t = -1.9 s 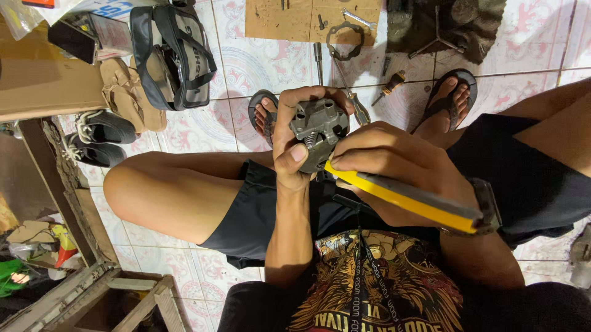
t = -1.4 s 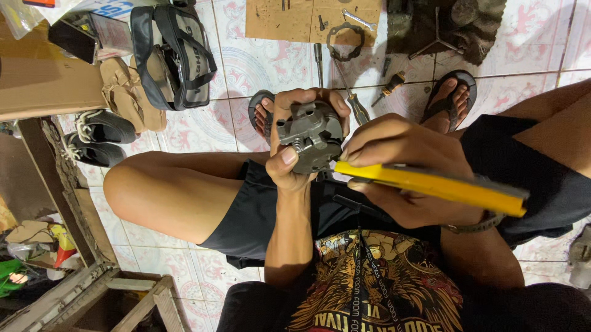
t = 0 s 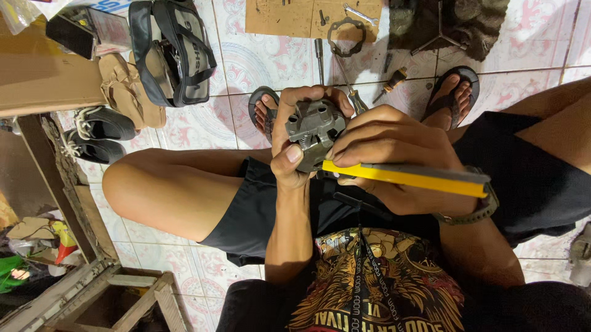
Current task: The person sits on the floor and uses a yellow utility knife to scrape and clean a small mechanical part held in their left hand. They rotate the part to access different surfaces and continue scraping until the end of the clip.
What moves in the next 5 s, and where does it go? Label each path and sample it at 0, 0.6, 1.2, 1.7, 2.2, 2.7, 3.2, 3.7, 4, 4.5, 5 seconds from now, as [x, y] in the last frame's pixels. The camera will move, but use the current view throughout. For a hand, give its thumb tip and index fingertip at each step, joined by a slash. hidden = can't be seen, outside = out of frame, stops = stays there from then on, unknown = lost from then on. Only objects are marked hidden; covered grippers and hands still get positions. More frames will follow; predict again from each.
grey metal mechanical part with spring: [315, 132] [315, 130] [321, 125] [309, 118] [293, 112] [314, 115] [311, 119] [311, 121] [307, 119] [304, 114] [303, 113]
yellow and grey utility knife: [404, 177] [397, 198] [404, 174] [426, 133] [439, 116] [435, 89] [448, 85] [441, 91] [443, 121] [418, 150] [410, 152]
left hand: [299, 148]/[320, 98] [298, 146]/[318, 93] [309, 138]/[323, 88] [293, 128]/[302, 79] [272, 114]/[285, 74] [293, 105]/[322, 76] [292, 109]/[312, 85] [298, 112]/[307, 81] [289, 111]/[306, 80] [282, 109]/[282, 77] [282, 110]/[280, 83]
right hand: [352, 181]/[336, 164] [362, 194]/[332, 171] [354, 174]/[336, 157] [367, 155]/[361, 131] [391, 123]/[389, 110] [389, 120]/[401, 86] [393, 110]/[412, 78] [377, 119]/[397, 89] [378, 136]/[408, 108] [356, 149]/[364, 130] [344, 145]/[351, 131]

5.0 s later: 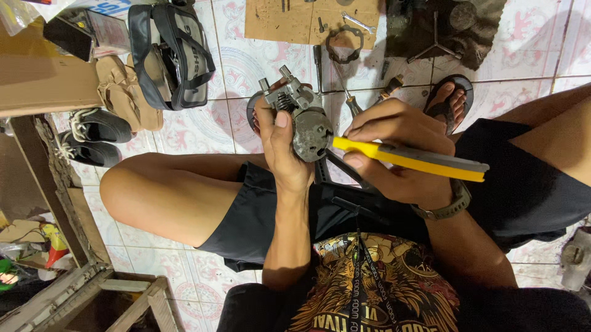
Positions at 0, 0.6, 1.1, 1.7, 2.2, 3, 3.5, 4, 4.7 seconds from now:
grey metal mechanical part with spring: [304, 118] [298, 119] [294, 128] [296, 137] [296, 144] [295, 149] stops
yellow and grey utility knife: [409, 158] [412, 161] [399, 181] [401, 183] [403, 189] [380, 198] [388, 204] [393, 196] [385, 199]
left hand: [283, 115]/[282, 89] [278, 118]/[266, 99] [283, 137]/[262, 107] [294, 155]/[266, 124] [300, 167]/[262, 136] [306, 166]/[261, 151] [297, 171]/[255, 150] [300, 175]/[262, 149] [296, 168]/[261, 139]
right hand: [345, 150]/[352, 137] [352, 154]/[360, 130] [337, 160]/[352, 140] [338, 162]/[351, 143] [339, 168]/[351, 151] [334, 169]/[341, 149] [336, 178]/[349, 154] [340, 175]/[346, 155] [342, 175]/[346, 151]

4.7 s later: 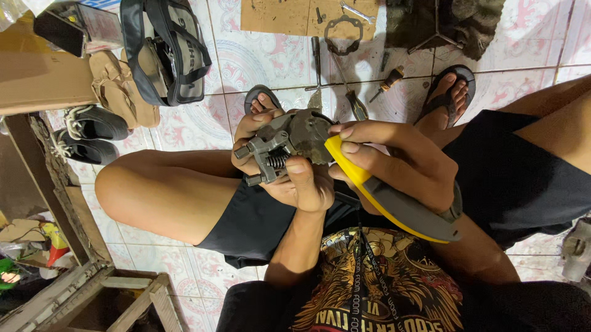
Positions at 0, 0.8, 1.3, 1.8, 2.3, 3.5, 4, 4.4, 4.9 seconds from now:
grey metal mechanical part with spring: [290, 143] [292, 141] [293, 139] [291, 146] [278, 136] [302, 131] [304, 139] stops
yellow and grey utility knife: [388, 196] [389, 191] [401, 193] [435, 107] [416, 83] [443, 102] [435, 122] [438, 122] [428, 134]
left hand: [295, 165]/[258, 135] [299, 166]/[253, 129] [290, 166]/[258, 132] [267, 158]/[260, 120] [254, 141]/[254, 105] [286, 126]/[278, 107] [279, 135]/[287, 110] [278, 133]/[289, 112] [248, 126]/[299, 94]
right hand: [343, 171]/[347, 146] [339, 168]/[344, 145] [351, 170]/[357, 148] [390, 108]/[399, 92] [386, 85]/[387, 75] [405, 102]/[410, 86] [378, 129]/[386, 102] [386, 128]/[397, 104] [371, 135]/[378, 116]

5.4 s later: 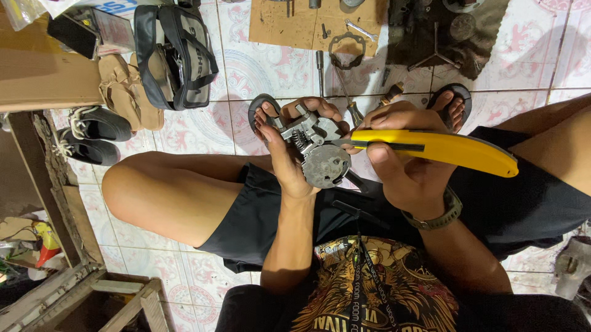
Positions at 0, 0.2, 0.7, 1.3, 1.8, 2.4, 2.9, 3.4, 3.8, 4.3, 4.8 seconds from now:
grey metal mechanical part with spring: [317, 148] [315, 146] [308, 138] [305, 135] [308, 132] [314, 129] [315, 128] [316, 127] [320, 129] stops
yellow and grey utility knife: [431, 148] [432, 146] [431, 160] [420, 183] [435, 147] [435, 118] [438, 104] [436, 123] [443, 105] [448, 131] [443, 142]
left hand: [264, 128]/[309, 108] [260, 122]/[310, 104] [258, 119]/[293, 97] [255, 115]/[288, 96] [268, 109]/[307, 97] [278, 107]/[311, 97] [280, 108]/[307, 101] [283, 107]/[311, 101] [287, 106]/[307, 100] [283, 103]/[308, 105] [286, 104]/[313, 103]
right hand: [375, 148]/[387, 125] [378, 145]/[390, 125] [367, 151]/[375, 134] [355, 160]/[367, 145] [376, 138]/[386, 120] [375, 114]/[392, 92] [384, 105]/[393, 112] [374, 110]/[391, 104] [378, 110]/[393, 106] [379, 125]/[396, 107] [363, 134]/[380, 117]

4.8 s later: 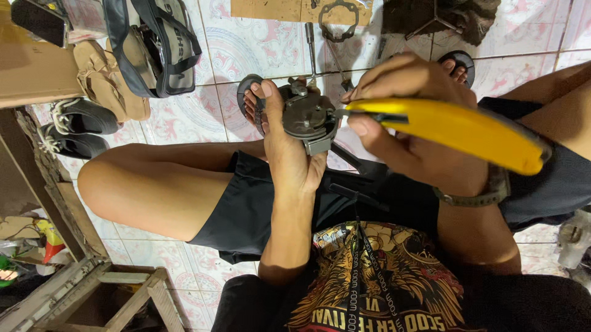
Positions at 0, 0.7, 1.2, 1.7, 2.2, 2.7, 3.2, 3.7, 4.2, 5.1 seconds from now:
grey metal mechanical part with spring: [307, 116] [312, 116] [313, 115] [311, 116] [312, 116] [305, 116] [290, 115] [297, 119] [303, 135] [297, 129]
yellow and grey utility knife: [443, 124] [434, 100] [444, 96] [431, 107] [424, 103] [466, 62] [419, 85] [433, 80] [440, 100] [385, 175]
left hand: [267, 88]/[298, 84] [286, 95]/[305, 71] [287, 94]/[307, 67] [286, 95]/[305, 67] [290, 96]/[304, 66] [281, 100]/[294, 61] [265, 94]/[278, 63] [274, 98]/[288, 63] [274, 118]/[303, 75] [252, 126]/[274, 81]
right hand: [351, 119]/[369, 98] [350, 123]/[369, 94] [354, 123]/[373, 92] [348, 128]/[365, 96] [345, 129]/[363, 98] [384, 88]/[389, 75] [354, 99]/[364, 86] [365, 84]/[369, 73] [380, 116]/[385, 89] [331, 155]/[353, 139]

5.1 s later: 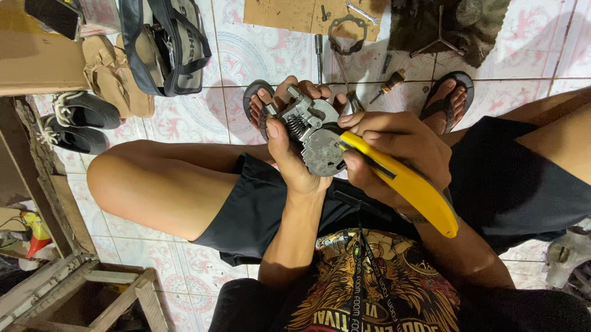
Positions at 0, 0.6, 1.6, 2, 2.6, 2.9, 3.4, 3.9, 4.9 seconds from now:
grey metal mechanical part with spring: [314, 133] [315, 132] [318, 135] [326, 122] [366, 122] [367, 123] [354, 126] [346, 126] [347, 131]
yellow and grey utility knife: [402, 180] [403, 183] [420, 180] [430, 162] [467, 129] [469, 120] [468, 150] [462, 158] [471, 151]
left hand: [272, 127]/[295, 86] [276, 126]/[298, 86] [273, 131]/[305, 89] [292, 130]/[311, 71] [375, 135]/[357, 82] [374, 134]/[356, 91] [365, 136]/[341, 90] [359, 136]/[336, 85] [321, 138]/[327, 84]
right hand: [350, 158]/[373, 145] [343, 172]/[355, 150] [363, 164]/[375, 141] [377, 139]/[391, 123] [436, 93]/[438, 84] [437, 85]/[441, 80] [418, 120]/[430, 100] [390, 125]/[409, 110] [396, 129]/[404, 114]

